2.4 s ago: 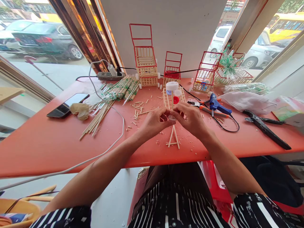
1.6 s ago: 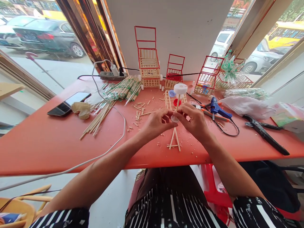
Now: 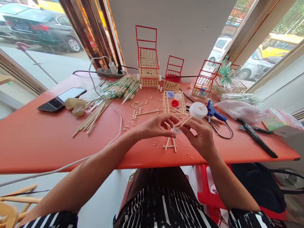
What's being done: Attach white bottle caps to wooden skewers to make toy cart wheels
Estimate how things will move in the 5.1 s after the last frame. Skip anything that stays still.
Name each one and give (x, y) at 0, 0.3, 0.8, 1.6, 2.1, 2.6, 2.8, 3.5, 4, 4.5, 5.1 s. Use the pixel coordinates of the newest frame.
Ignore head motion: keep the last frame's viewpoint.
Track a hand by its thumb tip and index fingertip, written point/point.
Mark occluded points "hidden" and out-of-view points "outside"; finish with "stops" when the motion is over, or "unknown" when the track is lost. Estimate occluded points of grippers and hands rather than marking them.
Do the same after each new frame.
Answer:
skewer axle with two white caps: (186, 121) (185, 123) (184, 123) (243, 136) (244, 134) (244, 134) (242, 134) stops
left hand: (178, 138)/(181, 125) (177, 136)/(179, 130) (177, 136)/(179, 129) (177, 135)/(176, 128) (177, 136)/(177, 129) (177, 137)/(176, 131) (177, 137)/(176, 131) (162, 116)/(150, 120) (155, 94)/(143, 113) (123, 73)/(124, 97) (143, 111)/(144, 112)
right hand: (179, 127)/(177, 130) (179, 128)/(176, 131) (178, 128)/(177, 131) (238, 134)/(245, 140) (241, 134)/(249, 141) (242, 136)/(248, 141) (243, 135)/(248, 140) (202, 141)/(209, 150) (198, 136)/(202, 143) (207, 115)/(205, 118) (202, 113)/(200, 115)

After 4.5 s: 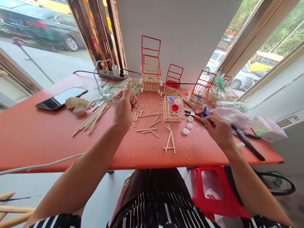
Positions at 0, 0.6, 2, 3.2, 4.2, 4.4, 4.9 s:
wooden skewer: (150, 115) (150, 115) (192, 143) (189, 143) stops
blue hot glue gun: (207, 112) (207, 112) (207, 112) (207, 112) (224, 99) (208, 99) (181, 118)
white bottle cap: (186, 132) (186, 132) (186, 132) (184, 131) (168, 122) (160, 116) (156, 120)
left hand: (131, 78)/(129, 99) (144, 113)/(144, 115) (169, 124)/(167, 127) (185, 134)/(190, 131) (171, 129)/(171, 116) (164, 123)/(165, 114) (157, 125)/(159, 118)
right hand: (204, 119)/(202, 122) (199, 117)/(197, 119) (199, 141)/(197, 142) (215, 119)/(213, 116) (217, 106)/(216, 108) (201, 109)/(197, 109) (179, 124)/(180, 126)

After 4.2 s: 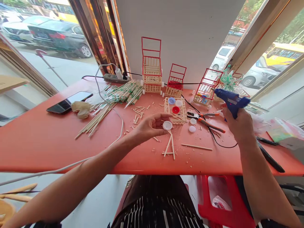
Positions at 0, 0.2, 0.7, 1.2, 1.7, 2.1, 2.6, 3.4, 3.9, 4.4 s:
blue hot glue gun: (231, 100) (210, 101) (181, 121) (178, 126) (172, 132) (182, 126) stops
white bottle cap: (167, 125) (159, 119) (155, 123) (156, 125) (156, 127) (158, 126) stops
left hand: (169, 134)/(171, 119) (162, 127)/(164, 117) (157, 128)/(158, 121) (157, 128)/(159, 124) (156, 130)/(159, 125) (158, 129)/(161, 125) (159, 129)/(162, 126) (159, 131)/(162, 126) stops
right hand: (223, 108)/(222, 109) (203, 112)/(199, 112) (179, 128)/(181, 130) (179, 132)/(185, 139) (176, 136)/(179, 139) (181, 133)/(190, 140) stops

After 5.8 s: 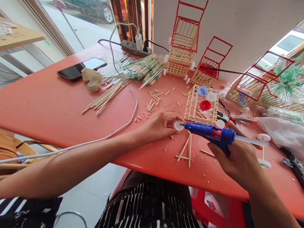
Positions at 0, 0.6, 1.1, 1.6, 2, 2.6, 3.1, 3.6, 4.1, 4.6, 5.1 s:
blue hot glue gun: (212, 133) (210, 134) (210, 133) (214, 134) (212, 133) (211, 134) (212, 135) (212, 133) (218, 134) (217, 131) (205, 136)
white bottle cap: (179, 125) (178, 125) (178, 126) (178, 125) (178, 126) (178, 126) (178, 126) (179, 127) (178, 124) (178, 122) (176, 117)
left hand: (178, 131)/(184, 124) (178, 131)/(182, 124) (178, 131)/(184, 125) (178, 131)/(183, 125) (178, 131)/(183, 125) (178, 132)/(183, 126) (178, 131)/(183, 126) (178, 133)/(183, 126) (178, 131)/(183, 124) (178, 128)/(181, 120) (178, 123)/(180, 116)
right hand: (210, 141)/(222, 155) (208, 143)/(224, 157) (209, 142)/(224, 156) (211, 143)/(225, 157) (210, 143)/(221, 155) (209, 144)/(225, 158) (210, 144)/(226, 158) (209, 143)/(225, 157) (212, 144)/(217, 150) (212, 142)/(218, 147) (206, 145)/(202, 134)

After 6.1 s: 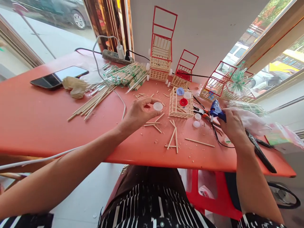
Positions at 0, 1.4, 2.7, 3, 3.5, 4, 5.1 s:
wooden skewer: (199, 142) (215, 103) (187, 108) (186, 109) (184, 109) (182, 111) (179, 112)
white bottle cap: (158, 106) (166, 117) (169, 123) stops
left hand: (163, 112)/(161, 104) (169, 123)/(169, 115) (170, 130)/(172, 121) (170, 130)/(172, 122) (170, 130)/(172, 123) (171, 130)/(172, 124) (170, 130)/(171, 126)
right hand: (218, 118)/(219, 111) (201, 111)/(198, 112) (174, 115)/(175, 118) (173, 115)/(176, 120) (172, 117)/(173, 119) (172, 118)/(174, 122) (171, 118)/(175, 124)

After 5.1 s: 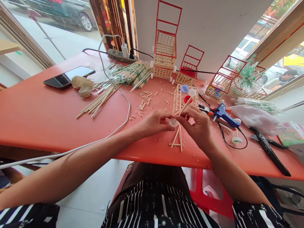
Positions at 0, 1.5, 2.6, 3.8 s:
wooden skewer: (183, 109) (180, 115) stops
right hand: (175, 115)/(179, 121) (172, 120)/(173, 123) stops

